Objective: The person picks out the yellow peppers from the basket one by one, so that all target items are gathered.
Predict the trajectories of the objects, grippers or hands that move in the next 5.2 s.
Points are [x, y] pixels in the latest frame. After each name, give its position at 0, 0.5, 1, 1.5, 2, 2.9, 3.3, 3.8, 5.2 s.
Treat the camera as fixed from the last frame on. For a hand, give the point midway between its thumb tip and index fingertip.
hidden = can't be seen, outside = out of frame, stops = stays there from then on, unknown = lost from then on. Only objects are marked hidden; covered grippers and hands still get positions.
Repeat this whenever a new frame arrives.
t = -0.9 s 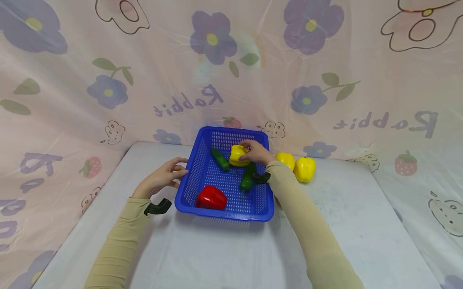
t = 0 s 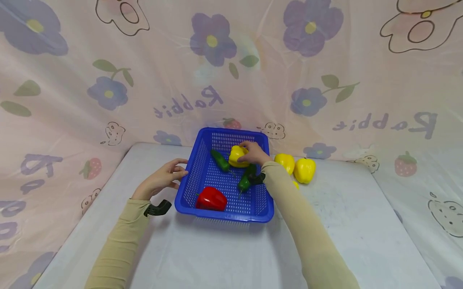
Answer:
yellow bell pepper: [239, 157] [238, 156] [237, 157] [237, 158] [237, 158] [237, 159] [237, 156] [238, 154] [262, 160]
right hand: [240, 153] [240, 154] [241, 154] [241, 154] [240, 154] [238, 155] [238, 151] [239, 149] [267, 154]

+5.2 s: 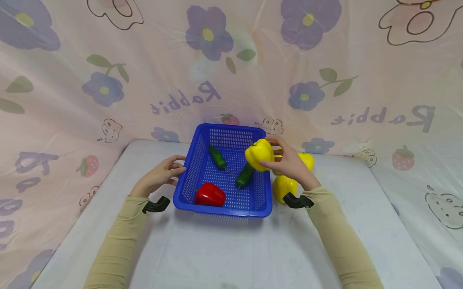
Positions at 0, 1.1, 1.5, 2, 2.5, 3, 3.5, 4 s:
yellow bell pepper: [260, 155] [298, 163] [313, 172] [317, 189] [312, 196] [312, 195] [311, 194] [309, 193]
right hand: [265, 150] [305, 159] [321, 169] [327, 183] [322, 189] stops

